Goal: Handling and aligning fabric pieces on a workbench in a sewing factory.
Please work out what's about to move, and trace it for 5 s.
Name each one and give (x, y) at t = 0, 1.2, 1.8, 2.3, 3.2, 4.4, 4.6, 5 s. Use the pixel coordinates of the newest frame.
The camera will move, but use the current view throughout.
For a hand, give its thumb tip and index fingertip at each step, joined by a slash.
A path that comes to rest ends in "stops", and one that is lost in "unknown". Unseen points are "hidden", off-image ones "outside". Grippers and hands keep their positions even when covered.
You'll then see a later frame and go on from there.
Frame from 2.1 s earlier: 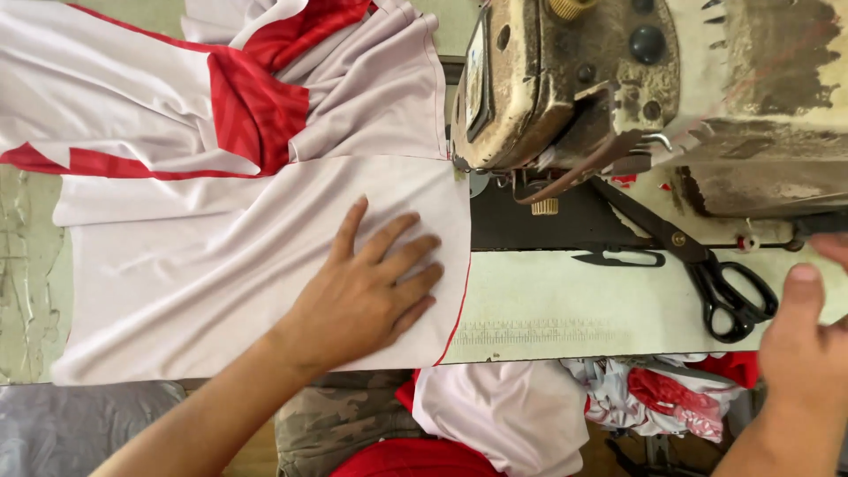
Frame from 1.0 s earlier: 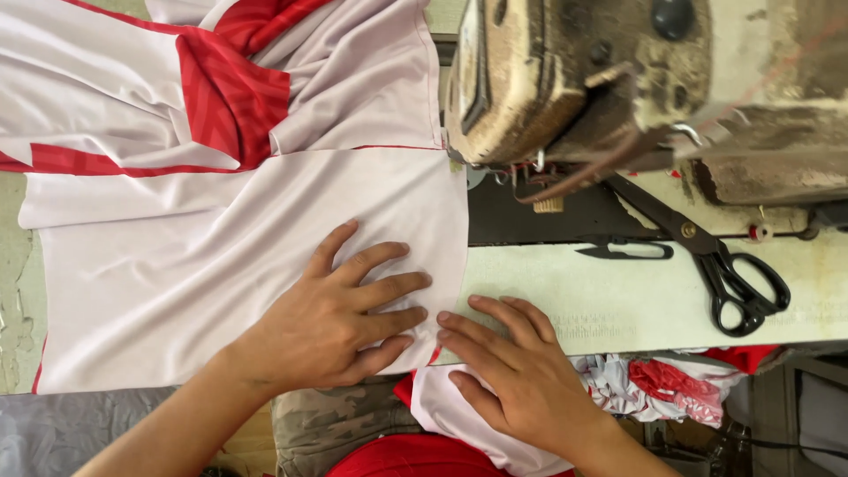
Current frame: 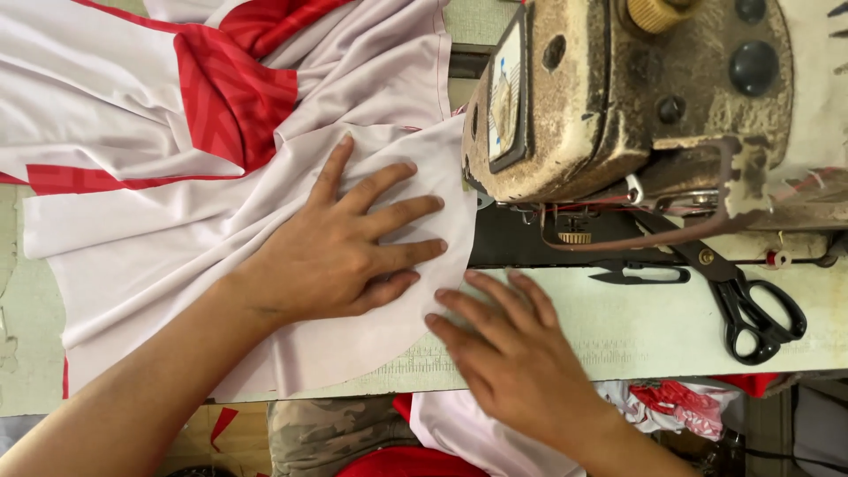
white fabric panel with curved edge and red trim: (272, 265) (275, 252) (284, 249) (282, 251) (292, 247) (337, 247) (337, 249) (333, 259)
left hand: (416, 279)/(439, 251) (416, 294)/(439, 243) (433, 265)/(446, 202) (445, 265)/(454, 198) (416, 263)/(440, 191) (430, 201)/(398, 118) (440, 334)/(443, 289) (428, 400)/(429, 383)
right hand: (452, 349)/(429, 314) (443, 343)/(422, 314) (455, 319)/(438, 284) (457, 310)/(452, 282) (404, 371)/(402, 333) (470, 293)/(473, 272) (479, 370)/(472, 354) (446, 395)/(447, 375)

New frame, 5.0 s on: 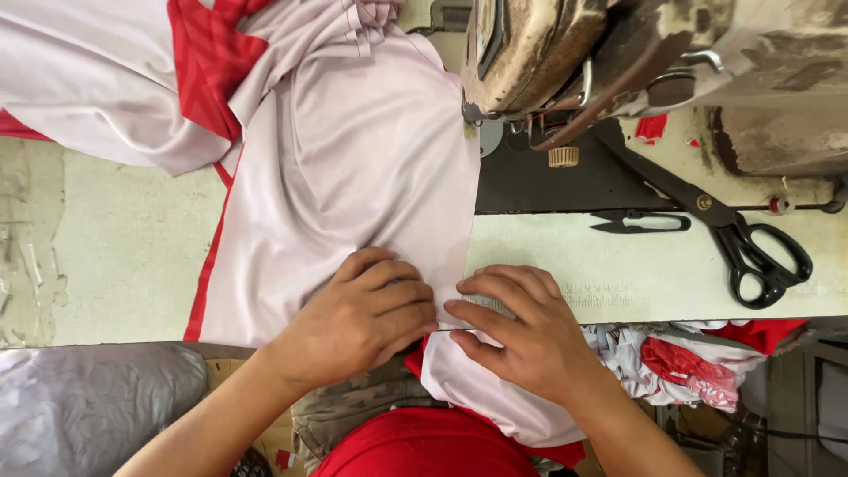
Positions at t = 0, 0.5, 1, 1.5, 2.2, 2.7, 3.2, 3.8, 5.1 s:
white fabric panel with curved edge and red trim: (344, 199) (348, 200) (348, 205) (343, 201) (348, 202) (344, 195) (347, 196) (343, 194) (354, 143)
left hand: (434, 325)/(435, 313) (432, 326)/(428, 318) (436, 333)/(426, 323) (442, 346)/(431, 319) (436, 328)/(429, 321) (324, 211)/(317, 213) (385, 181)/(366, 167) (393, 194)/(393, 161) (450, 133)/(450, 103)
right hand: (452, 328)/(452, 308) (459, 332)/(477, 338) (448, 338)/(451, 312) (448, 328)/(447, 319) (450, 322)/(446, 316) (454, 334)/(443, 327) (450, 335)/(445, 328) (448, 337)/(446, 333) (475, 209)/(468, 202)

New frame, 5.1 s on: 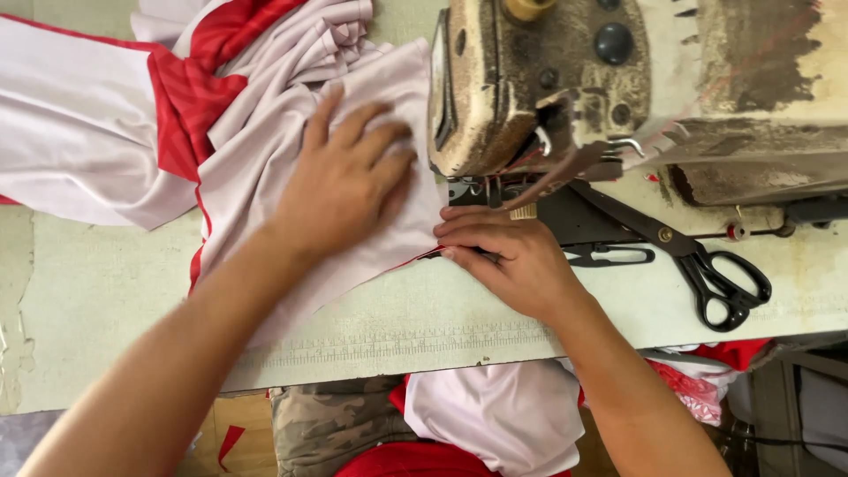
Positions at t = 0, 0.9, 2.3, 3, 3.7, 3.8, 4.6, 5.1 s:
white fabric panel with curved edge and red trim: (325, 192) (312, 160) (304, 152) (296, 150) (299, 95) (279, 111) (297, 119) (297, 119)
white and red layered fabric panel: (93, 122) (93, 122) (93, 122) (93, 122) (124, 277) (97, 275) (372, 425) (337, 380)
left hand: (418, 179)/(417, 149) (425, 221)/(428, 213) (416, 165)/(426, 143) (318, 163)/(354, 127) (107, 370)/(93, 381) (116, 356)/(50, 325) outside (111, 367)/(152, 331)
right hand: (446, 250)/(439, 243) (459, 226)/(444, 215) unknown

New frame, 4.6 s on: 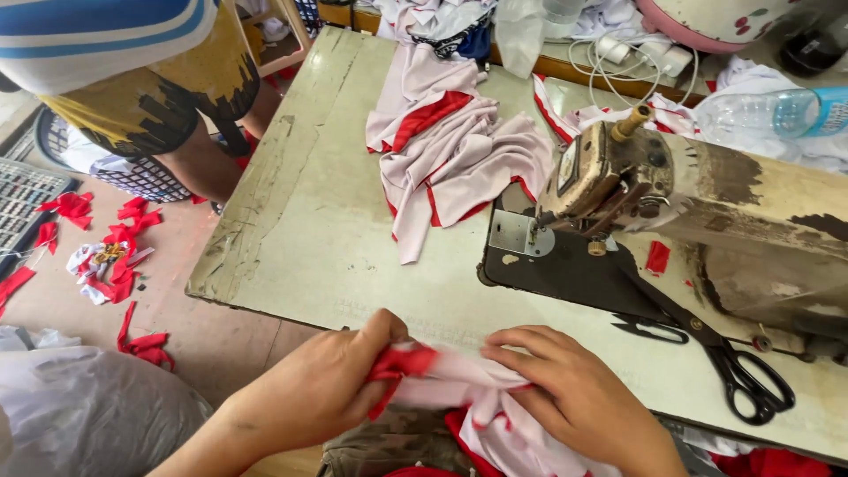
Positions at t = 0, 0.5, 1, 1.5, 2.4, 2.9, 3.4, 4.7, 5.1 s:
white and red layered fabric panel: (457, 384) (421, 366) (411, 304) (404, 303) (555, 445) (516, 436) (498, 438) (365, 271) (376, 258)
left hand: (389, 378)/(395, 347) (335, 270)/(359, 261) (343, 223)/(342, 222) (499, 345)/(513, 336) (462, 428)/(463, 436) (521, 409)/(531, 386) (386, 385)/(410, 374) (507, 276)/(511, 276) (515, 287)/(513, 288)
right hand: (506, 386)/(482, 355) (562, 357)/(567, 334) (533, 315)/(533, 292) (535, 355)/(519, 313) (603, 426)/(622, 424) (514, 428)/(508, 405) unknown

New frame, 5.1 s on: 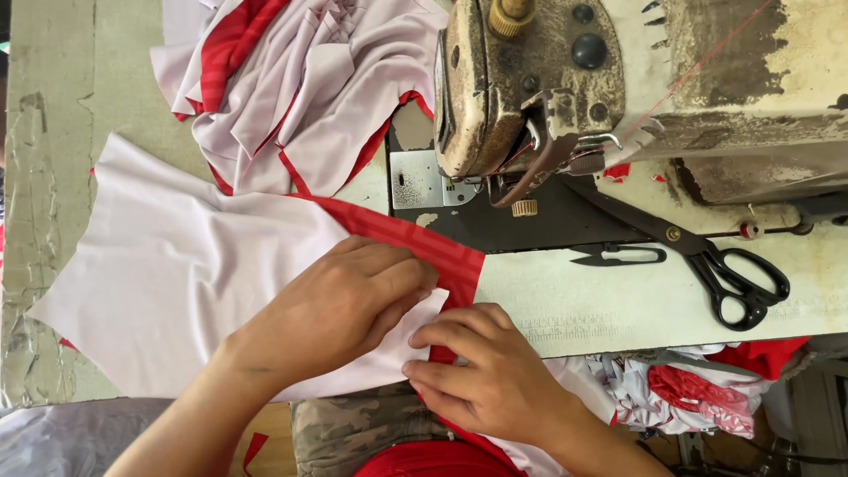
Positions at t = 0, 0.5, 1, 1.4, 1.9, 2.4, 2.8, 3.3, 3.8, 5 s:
white and red layered fabric panel: (238, 285) (250, 284) (252, 290) (260, 290) (273, 277) (257, 283) (262, 286) (262, 282) stops
left hand: (422, 296)/(422, 294) (436, 239)/(442, 237) (428, 231)/(433, 230) (446, 230)/(449, 223) (458, 225)/(456, 202) (423, 236)/(414, 230) (411, 223)/(425, 212) (417, 222)/(423, 217) (428, 239)/(425, 219) (431, 208)/(434, 177)
right hand: (411, 374)/(411, 371) (410, 352)/(403, 340) (417, 348)/(420, 345) (433, 349)/(437, 353) (451, 339)/(454, 338) (432, 340)/(438, 341) (442, 334)/(444, 335) (439, 330)/(444, 331) (449, 305)/(441, 256) (457, 267)/(456, 216)

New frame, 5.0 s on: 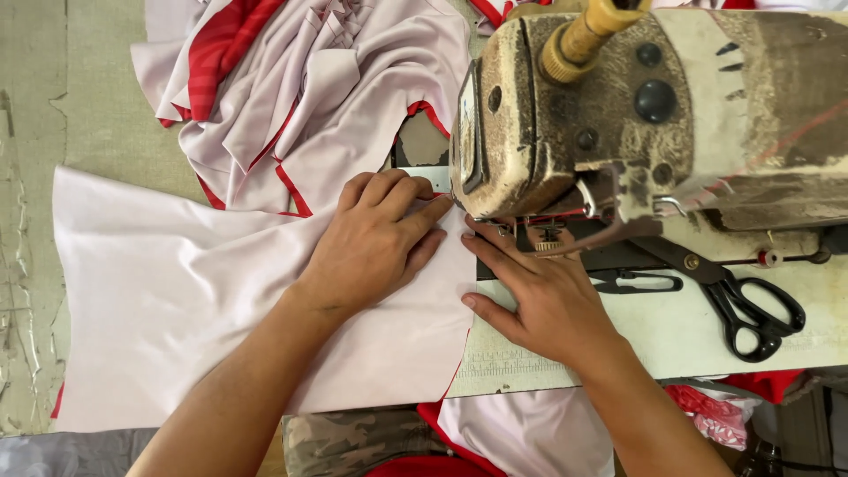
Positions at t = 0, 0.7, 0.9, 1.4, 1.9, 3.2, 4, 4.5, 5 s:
white and red layered fabric panel: (252, 311) (242, 315) (240, 315) (307, 313) (276, 317) (269, 324) stops
left hand: (441, 231)/(446, 198) (447, 273)/(453, 254) (444, 271)/(451, 251) (464, 268)/(476, 248) (450, 378)/(445, 346) (456, 407)/(446, 390) (448, 406)/(438, 391) (448, 406)/(439, 392) (434, 345)/(449, 291)
right hand: (467, 295)/(467, 240) (800, 284)/(796, 249) (805, 263)/(820, 244) (780, 320)/(773, 365) (544, 344)/(544, 352) (479, 405)/(470, 366) (479, 407)/(468, 346) (475, 408)/(460, 354) (469, 422)/(455, 356)

